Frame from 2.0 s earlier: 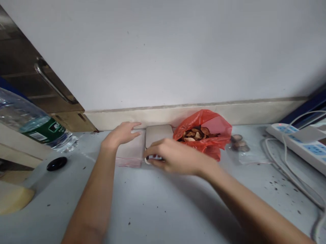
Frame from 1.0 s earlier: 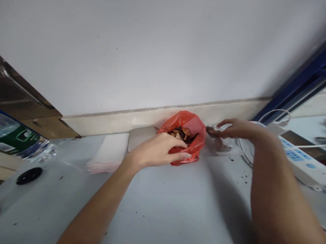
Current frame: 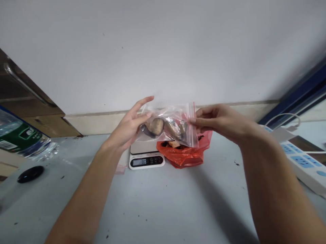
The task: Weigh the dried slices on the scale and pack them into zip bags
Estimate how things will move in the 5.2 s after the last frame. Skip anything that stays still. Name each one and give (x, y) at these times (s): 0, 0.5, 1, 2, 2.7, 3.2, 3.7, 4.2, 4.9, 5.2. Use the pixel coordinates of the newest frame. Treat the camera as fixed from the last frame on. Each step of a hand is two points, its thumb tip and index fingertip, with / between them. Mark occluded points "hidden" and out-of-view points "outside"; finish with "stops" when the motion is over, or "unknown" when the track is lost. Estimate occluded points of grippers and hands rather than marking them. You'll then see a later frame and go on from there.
clear zip bag: (169, 126) (155, 133) (150, 135) (152, 140) (174, 111) (192, 117) (194, 103) (179, 121) (86, 129) (103, 155)
small bunch of dried slices: (164, 127) (156, 142) (148, 147) hidden (162, 109) (185, 137) (178, 141) (178, 141) hidden hidden
left hand: (154, 114)/(153, 98) (142, 117)/(142, 111) (165, 138)/(164, 144) (156, 131)/(156, 136) (157, 109)/(152, 105) (178, 103)/(177, 104) (172, 114)/(170, 100) (168, 106)/(164, 104) (106, 136)/(100, 142) (105, 141)/(101, 142)
right hand: (182, 123)/(191, 128) (165, 132)/(180, 136) (153, 134)/(167, 139) (163, 140)/(159, 141) (201, 133)/(192, 132) (199, 121)/(198, 122) (205, 113)/(208, 116) (188, 111)/(194, 109) (120, 126)/(118, 127) (106, 173)/(107, 173)

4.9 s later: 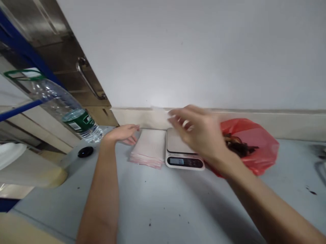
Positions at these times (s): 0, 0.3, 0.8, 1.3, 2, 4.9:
clear zip bag: (161, 119) (142, 146) (146, 147) (160, 151) stops
left hand: (147, 129)/(140, 133) (144, 133)/(139, 133) (159, 148)/(159, 134) (198, 134)/(197, 136) (219, 135)/(210, 134) (187, 153)/(185, 144)
right hand: (171, 120)/(166, 121) (145, 163)/(143, 163) (151, 165)/(144, 161) unknown

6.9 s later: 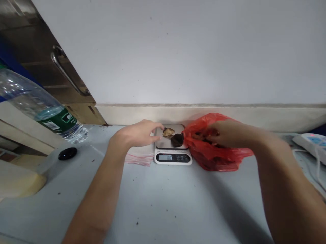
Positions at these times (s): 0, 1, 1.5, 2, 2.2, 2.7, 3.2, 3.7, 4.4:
curved pale dried slice: hidden hidden hidden hidden (196, 114) (171, 139) stops
brown wedge-shaped dried slice: hidden hidden hidden hidden (199, 130) (181, 140) (218, 126) (201, 126) (173, 132)
left hand: (162, 137)/(163, 132) (196, 149)/(206, 155) (190, 139)/(192, 143) (166, 136)/(167, 134) (159, 137)/(160, 133) (157, 140)/(158, 135) (161, 134)/(165, 137) (145, 150)/(143, 144) (162, 139)/(162, 136)

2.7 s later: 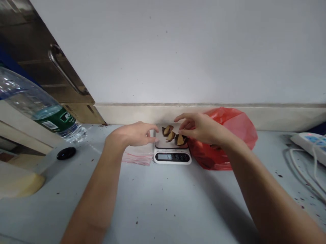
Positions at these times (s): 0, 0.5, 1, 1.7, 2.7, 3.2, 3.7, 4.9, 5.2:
clear zip bag: (139, 149) (139, 149) (139, 149) (139, 149) (139, 149) (139, 149) (144, 134) (162, 129) (164, 126)
dark round dried slice: (180, 140) (180, 140) (180, 140) (180, 140) (180, 140) (180, 140) (184, 136) (175, 139) (175, 139)
brown wedge-shaped dried slice: (180, 139) (217, 125) (200, 125) (172, 131) stops
left hand: (157, 139)/(157, 134) (160, 134)/(164, 136) (144, 150)/(142, 144) (162, 138)/(162, 136) (150, 140)/(147, 142) (137, 151)/(143, 148) (141, 131)/(141, 128) (165, 118)/(158, 109) (173, 154)/(176, 104)
right hand: (180, 130)/(172, 123) (220, 117)/(209, 113) (201, 116)/(198, 118) (183, 130)/(172, 132) (187, 138)/(176, 124) (202, 137)/(184, 131) (188, 135)/(183, 132) (165, 129)/(173, 134) (162, 129)/(170, 127)

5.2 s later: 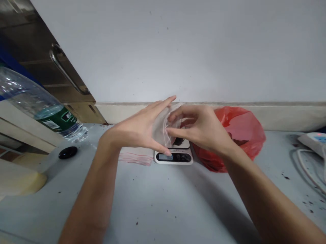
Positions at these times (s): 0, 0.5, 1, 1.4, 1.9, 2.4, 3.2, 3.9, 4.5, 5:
clear zip bag: (164, 126) (152, 126) (152, 134) (152, 121) (160, 122) (159, 117) (149, 126) (160, 134) (162, 133) (161, 131)
tan dried slice: (168, 129) (168, 129) (168, 129) (168, 129) (168, 129) (168, 129) (168, 129) (171, 128) (175, 125) (171, 126)
dark round dried slice: (179, 141) (179, 141) (179, 141) (179, 141) (179, 141) (179, 141) (179, 141) (182, 141) (186, 132) (179, 134)
brown wedge-shaped dried slice: (174, 131) (174, 131) (174, 131) (174, 131) (174, 131) (174, 131) (174, 131) (177, 128) (183, 122) (176, 124)
left hand: (173, 155)/(177, 103) (164, 144)/(158, 120) (161, 151)/(164, 128) (169, 134)/(165, 108) (170, 145)/(163, 93) (172, 141)/(163, 87) (152, 145)/(149, 118) (164, 154)/(162, 125) (168, 153)/(163, 124) (172, 148)/(166, 128)
right hand: (162, 129)/(170, 127) (176, 141)/(169, 123) (173, 145)/(161, 127) (162, 135)/(152, 129) (169, 127)/(163, 134) (159, 121)/(167, 135) (168, 139)/(166, 119) (174, 139)/(171, 136) (178, 129)/(178, 132) (171, 130)/(168, 132)

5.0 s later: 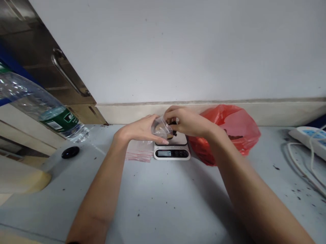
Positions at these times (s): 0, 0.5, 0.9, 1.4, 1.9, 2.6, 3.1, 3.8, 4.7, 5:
clear zip bag: (159, 128) (156, 125) (154, 123) (146, 120) (155, 128) (155, 119) (170, 117) (176, 134) (171, 131) (172, 132)
tan dried slice: (169, 123) (164, 113) (153, 122) (139, 134) (139, 140) (149, 138) (169, 129) (179, 141) (170, 140) (172, 141)
dark round dried slice: (174, 127) (165, 115) (164, 111) (137, 135) (137, 141) (146, 138) (166, 125) (176, 141) (164, 138) (166, 139)
curved pale dried slice: (170, 136) (170, 136) (170, 136) (169, 131) (173, 125) (153, 136) (173, 129) (183, 140) (174, 139) (176, 139)
brown wedge-shaped dried slice: (173, 121) (167, 110) hidden hidden hidden hidden hidden hidden hidden hidden
left hand: (170, 143)/(164, 125) (171, 132)/(163, 118) (169, 129)/(163, 114) (161, 124)/(155, 110) (165, 137)/(159, 125) (169, 119)/(167, 107) (166, 109)/(162, 111) (172, 115)/(169, 125) (160, 116)/(157, 124) (162, 117)/(158, 125)
right hand: (169, 127)/(166, 130) (158, 123)/(160, 115) (160, 117)/(158, 113) (161, 137)/(155, 129) (175, 128)/(168, 128) (174, 115)/(167, 112) (173, 112)/(190, 113) (174, 118)/(182, 125) (185, 119)/(193, 122) (188, 120)/(200, 123)

